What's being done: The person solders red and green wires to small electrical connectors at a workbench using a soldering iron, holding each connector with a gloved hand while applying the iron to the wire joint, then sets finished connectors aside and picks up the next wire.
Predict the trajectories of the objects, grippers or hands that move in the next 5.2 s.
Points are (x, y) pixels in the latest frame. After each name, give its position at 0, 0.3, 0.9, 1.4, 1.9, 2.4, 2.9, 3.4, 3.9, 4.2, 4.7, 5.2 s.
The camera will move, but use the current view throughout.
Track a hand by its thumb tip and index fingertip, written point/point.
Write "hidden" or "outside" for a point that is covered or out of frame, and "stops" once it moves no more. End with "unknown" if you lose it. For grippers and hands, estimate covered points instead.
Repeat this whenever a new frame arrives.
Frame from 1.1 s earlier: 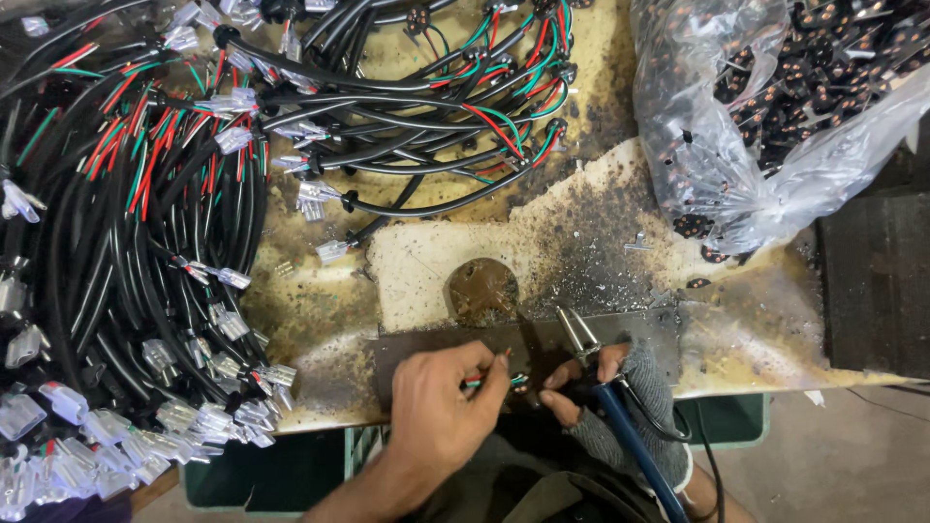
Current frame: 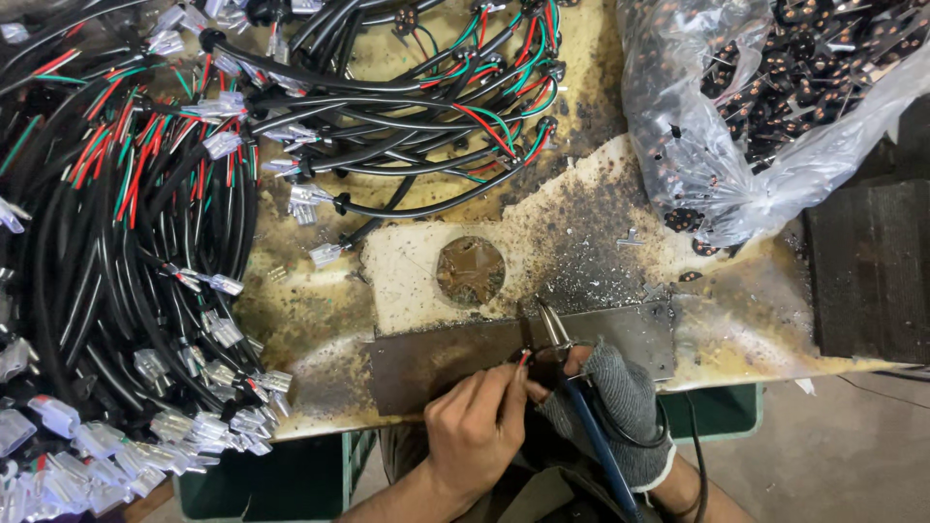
blue-handled soldering iron: (584, 407) (584, 405) (642, 431) (635, 454) (646, 447) (653, 455) (649, 454) (644, 464) (643, 447) (602, 445) (728, 311) (642, 413)
black cable with red and green wires: (514, 366) (490, 388) (507, 381) (513, 382) (513, 382) (513, 384) (513, 384) (512, 382) (512, 379) (511, 382) (513, 373) (515, 373)
small round black connector: (535, 381) (530, 395) (531, 362) (535, 365) (536, 364) (537, 365) (537, 365) (535, 364) (535, 361) (532, 365) (535, 356) (536, 357)
right hand: (551, 379)/(561, 366) (587, 353)/(574, 369) (611, 394)/(624, 370) (594, 422)/(596, 442) (616, 402)/(628, 390) (617, 420)/(624, 407) (615, 420)/(623, 405) (600, 427)/(610, 427) (601, 412)/(607, 402) (585, 422)/(588, 417) (726, 274)/(734, 273) (627, 366)/(637, 363)

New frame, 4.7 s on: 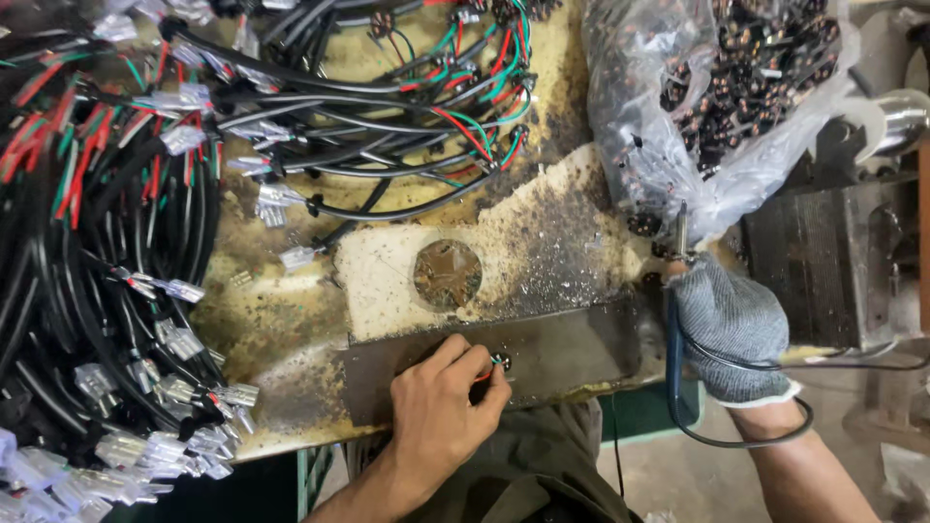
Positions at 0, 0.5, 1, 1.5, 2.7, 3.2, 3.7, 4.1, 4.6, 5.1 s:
blue-handled soldering iron: (674, 312) (602, 411) (595, 396) (623, 376) (571, 369) (564, 372) (567, 372) (705, 351) (597, 378) (601, 383)
black cable with red and green wires: hidden hidden hidden hidden hidden (56, 230) (14, 287) (559, 371) (507, 391) (472, 390)
small round black connector: (661, 250) hidden hidden hidden (515, 346) (508, 340) (510, 341) (513, 348) stops
left hand: (500, 369)/(481, 374) (502, 371)/(483, 375) (505, 367)/(486, 371) (506, 371)/(487, 376) (249, 223)/(159, 185) (105, 255)/(94, 252) (3, 332)/outside (486, 413)/(498, 386) (532, 398)/(519, 400) (507, 373)/(506, 359)
right hand: (672, 278)/(678, 277) (588, 367)/(597, 363) (585, 358)/(573, 339) (552, 341)/(598, 314) (512, 349)/(558, 329) (509, 345)/(555, 330) (519, 343)/(562, 330) (638, 323)/(685, 312) (543, 368)/(584, 333) (539, 357)/(588, 336)

